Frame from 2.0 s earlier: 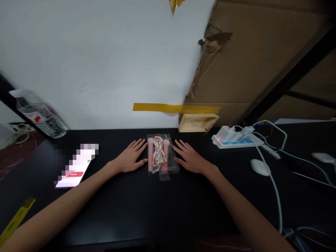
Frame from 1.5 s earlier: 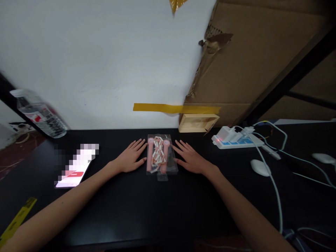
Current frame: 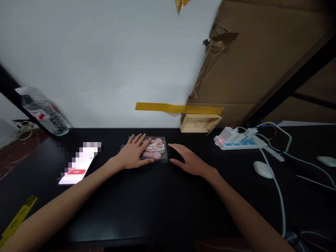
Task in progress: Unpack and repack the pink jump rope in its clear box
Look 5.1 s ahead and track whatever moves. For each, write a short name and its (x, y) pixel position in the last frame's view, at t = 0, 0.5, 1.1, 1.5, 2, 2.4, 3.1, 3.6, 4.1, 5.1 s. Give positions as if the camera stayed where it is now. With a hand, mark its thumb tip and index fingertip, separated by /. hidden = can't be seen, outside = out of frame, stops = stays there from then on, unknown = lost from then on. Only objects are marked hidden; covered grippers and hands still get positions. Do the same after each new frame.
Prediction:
clear plastic box: (147, 150) (147, 151) (147, 151) (148, 152) (151, 155) (151, 155) (149, 151) (149, 152) (147, 150) (147, 138)
pink beaded jump rope: (152, 149) (152, 150) (152, 150) (152, 150) (157, 155) (158, 155) (163, 151) (163, 152) (171, 150) (181, 146)
right hand: (171, 160)/(168, 144) (167, 164)/(169, 144) (172, 156)/(170, 139) (170, 159)/(166, 149) (168, 157)/(165, 152) (170, 154)/(167, 153) (183, 149)/(178, 139) (170, 163)/(166, 144) (179, 159)/(174, 145) (185, 155)/(183, 141)

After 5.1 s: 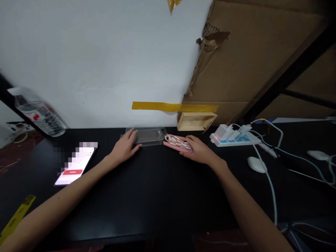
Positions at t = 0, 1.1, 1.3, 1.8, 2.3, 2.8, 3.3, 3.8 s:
clear plastic box: (144, 137) (157, 130) stops
pink beaded jump rope: (178, 143) (158, 152) (159, 153) (158, 153) (159, 153) (159, 153) (159, 153) (163, 153)
left hand: (141, 144)/(139, 131) (146, 150)/(149, 141) (151, 160)/(155, 146) (151, 164)/(154, 146) (151, 161)/(151, 143) (152, 163)/(152, 142) (154, 166)/(151, 146) (164, 166)/(160, 144)
right hand: (182, 153)/(180, 139) (161, 161)/(157, 148) (162, 160)/(158, 144) (165, 158)/(164, 140) (169, 160)/(167, 140) (170, 163)/(168, 140) (165, 163)/(164, 141) (169, 164)/(167, 140)

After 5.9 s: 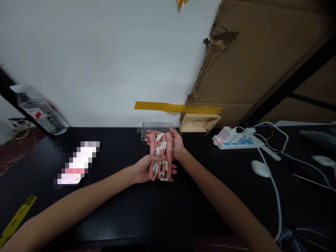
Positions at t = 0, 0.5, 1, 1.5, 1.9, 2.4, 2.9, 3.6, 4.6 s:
left hand: (166, 159)/(173, 161) (163, 158)/(174, 163) (154, 161)/(172, 156) (162, 155)/(174, 161) (164, 157)/(174, 160) (159, 165)/(177, 163) (162, 163)/(174, 166) (164, 164)/(175, 166) (161, 162)/(177, 161)
right hand: (167, 124)/(149, 131) (163, 129)/(151, 138) (164, 129)/(147, 140) (167, 135)/(150, 133) (165, 137)/(148, 134) (165, 136)/(148, 134) (163, 138)/(147, 133) (164, 129)/(146, 135) (166, 127)/(146, 135)

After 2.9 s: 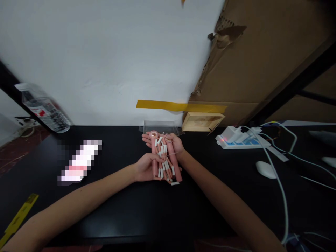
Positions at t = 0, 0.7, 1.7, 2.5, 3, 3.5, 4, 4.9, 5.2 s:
pink beaded jump rope: (164, 157) (163, 160) (163, 158) (162, 158) (160, 155) (160, 147) (161, 154) (165, 154) (166, 154)
left hand: (163, 162)/(176, 165) (165, 163)/(177, 165) (163, 161)/(179, 160) (159, 158)/(179, 158) (159, 153)/(170, 156) (159, 157)/(161, 142) (162, 168)/(163, 148) (164, 166)/(166, 145) (161, 156)/(165, 137)
right hand: (165, 136)/(149, 131) (166, 127)/(148, 134) (167, 126)/(148, 134) (167, 126)/(148, 134) (170, 124)/(151, 128) (179, 134)/(172, 126) (170, 157)/(164, 142) (166, 165)/(163, 145) (165, 166)/(161, 149)

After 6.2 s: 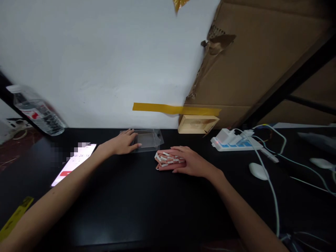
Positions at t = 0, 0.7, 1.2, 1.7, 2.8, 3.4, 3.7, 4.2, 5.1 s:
clear plastic box: (141, 140) (144, 146) (149, 150) (149, 150) (148, 151) (149, 151) (151, 153) (152, 154) (149, 152)
pink beaded jump rope: (171, 160) (173, 161) (175, 152) (165, 150) (161, 151) (160, 152) (159, 153) (158, 155) (155, 152)
left hand: (142, 145)/(141, 135) (142, 152)/(146, 137) (147, 157)/(151, 140) (153, 157)/(153, 141) (152, 158)/(153, 141) (153, 159)/(154, 142) (154, 161)/(156, 143) (157, 164)/(158, 145) (154, 160)/(155, 143)
right hand: (174, 172)/(166, 152) (179, 170)/(173, 148) (179, 161)/(176, 142) (175, 152)/(171, 141) (175, 161)/(173, 142) (174, 164)/(172, 143) (171, 166)/(168, 144) (169, 164)/(167, 146) (171, 155)/(165, 146)

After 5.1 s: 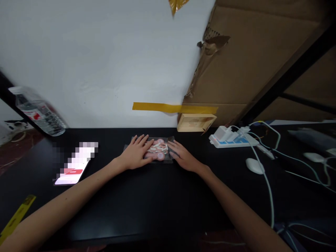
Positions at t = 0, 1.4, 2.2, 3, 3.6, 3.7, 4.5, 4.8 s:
clear plastic box: (149, 150) (148, 146) (149, 148) (148, 146) (159, 151) stops
left hand: (154, 157)/(155, 141) (154, 157)/(152, 139) (155, 160)/(152, 139) (153, 154)/(152, 139) (144, 149)/(149, 139) (144, 152)/(147, 140) (144, 154)/(147, 143) (145, 155)/(146, 143)
right hand: (170, 153)/(164, 144) (171, 151)/(169, 145) (164, 161)/(165, 143) (167, 157)/(166, 144) (171, 153)/(167, 142) stops

